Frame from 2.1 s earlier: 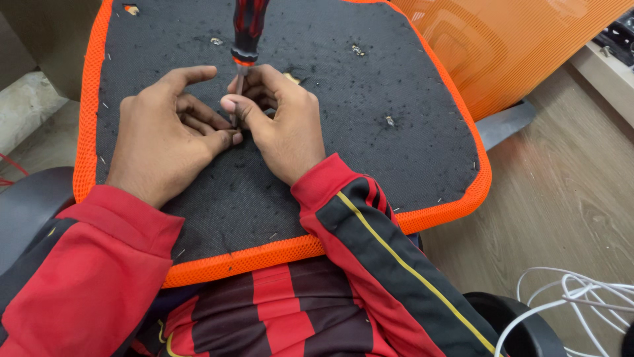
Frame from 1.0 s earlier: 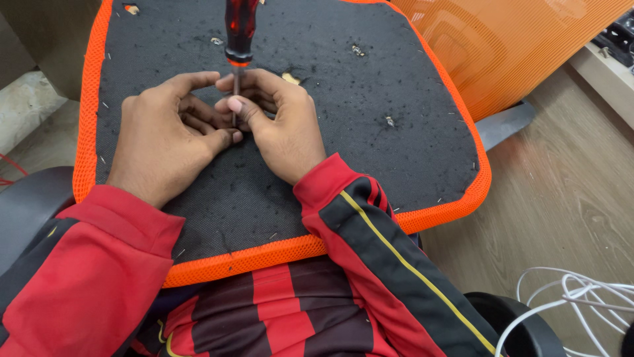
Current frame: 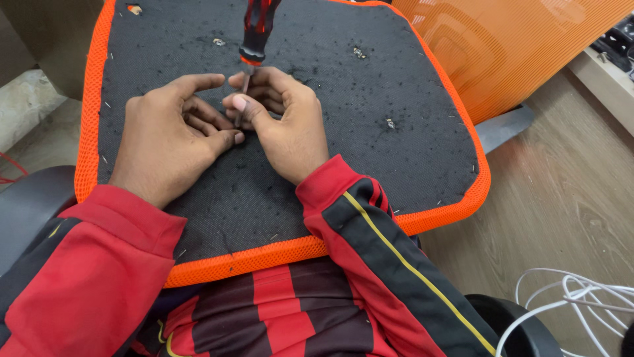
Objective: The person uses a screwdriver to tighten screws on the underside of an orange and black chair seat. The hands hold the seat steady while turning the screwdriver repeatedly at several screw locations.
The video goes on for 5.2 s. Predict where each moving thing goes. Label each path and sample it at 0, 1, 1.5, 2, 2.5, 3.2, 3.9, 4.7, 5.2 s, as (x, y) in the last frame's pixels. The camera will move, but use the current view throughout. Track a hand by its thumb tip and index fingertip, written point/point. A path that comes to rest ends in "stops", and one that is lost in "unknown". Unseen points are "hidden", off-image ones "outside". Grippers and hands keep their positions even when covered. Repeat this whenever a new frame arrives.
red and black screwdriver: (254, 48) (252, 52) (247, 50) (224, 53) (221, 74) (204, 263) (218, 228) (272, 45) (251, 44)
left hand: (232, 134)/(221, 80) (238, 135)/(223, 73) (237, 137)/(195, 43) (230, 133)/(207, 51) (230, 127)/(216, 99) (223, 133)/(212, 97) (236, 195)/(218, 203) (222, 128)/(218, 115) (234, 136)/(226, 120)
right hand: (240, 99)/(235, 82) (234, 101)/(234, 91) (233, 111)/(230, 94) (225, 113)/(235, 98) (243, 110)/(230, 96) (232, 162)/(229, 149) (230, 167)/(222, 140) (241, 84)/(231, 95) (229, 92)/(230, 96)

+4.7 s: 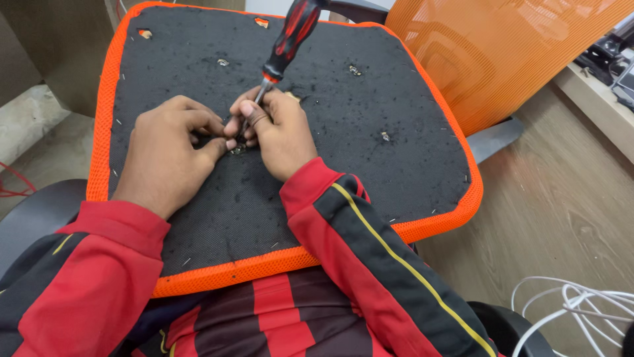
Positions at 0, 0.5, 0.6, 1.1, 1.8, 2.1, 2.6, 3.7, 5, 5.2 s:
red and black screwdriver: (275, 65) (257, 65) (251, 67) (251, 71) (228, 71) (233, 71) (249, 70) stops
left hand: (228, 143)/(225, 130) (240, 149)/(232, 135) (240, 149)/(232, 138) (239, 150)/(229, 135) (238, 147)/(229, 130) (237, 147)/(227, 132) (237, 147)/(228, 135) (241, 153)/(230, 138) stops
right hand: (246, 102)/(237, 112) (236, 109)/(236, 113) (234, 113)/(238, 114) (227, 114)/(235, 114) (229, 117)/(227, 105) (228, 117)/(242, 110) (234, 115)/(239, 107) (240, 111)/(230, 90) (242, 111)/(230, 96) (243, 112)/(235, 99)

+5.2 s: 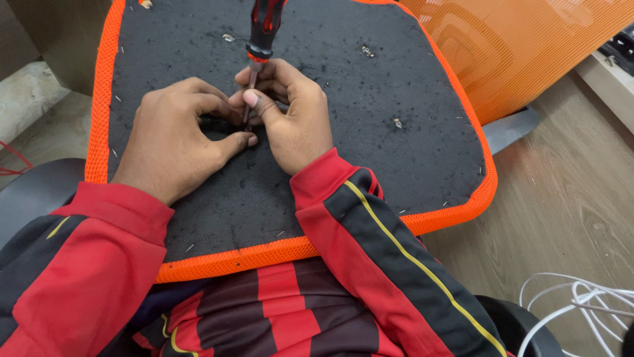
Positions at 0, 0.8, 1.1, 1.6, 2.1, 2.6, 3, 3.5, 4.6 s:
red and black screwdriver: (260, 46) (320, 64) (322, 42) (371, 55) (413, 64) (330, 30) (292, 54) (293, 52) (316, 37)
left hand: (251, 137)/(238, 115) (245, 135)/(231, 110) (245, 134)/(235, 96) (244, 135)/(234, 98) (246, 134)/(236, 98) (245, 136)/(234, 119) (247, 135)/(233, 125) stops
right hand: (250, 92)/(242, 78) (266, 90)/(271, 91) (283, 71)/(288, 71) (327, 84)/(331, 81) (364, 95)/(372, 90) (286, 66)/(292, 58) (257, 93)/(264, 85) (259, 92)/(264, 80) (286, 69)/(291, 61)

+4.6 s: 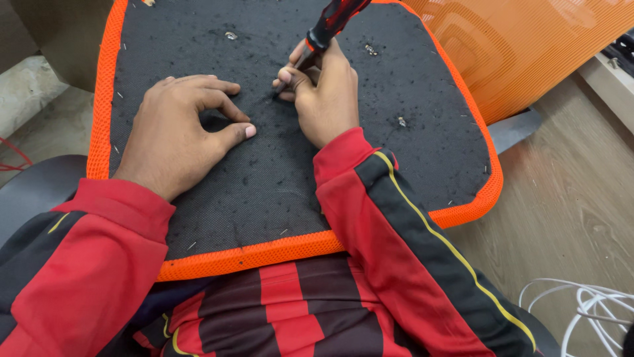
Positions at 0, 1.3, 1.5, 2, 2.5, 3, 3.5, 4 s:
red and black screwdriver: (321, 35) (430, 68) (422, 62) (285, 48) (291, 52) (297, 48) (281, 51) (269, 48)
left hand: (247, 129)/(236, 124) (245, 131)/(239, 125) (245, 131)/(239, 125) (246, 131)/(236, 127) (246, 131)/(230, 126) (225, 123)/(200, 130) (246, 132)/(235, 67) (249, 125)/(239, 68)
right hand: (290, 67)/(295, 58) (385, 102)/(396, 91) (381, 95)/(393, 83) (247, 84)/(256, 70) (257, 91)/(267, 79) (258, 84)/(267, 74) (250, 90)/(260, 76) (249, 92)/(247, 70)

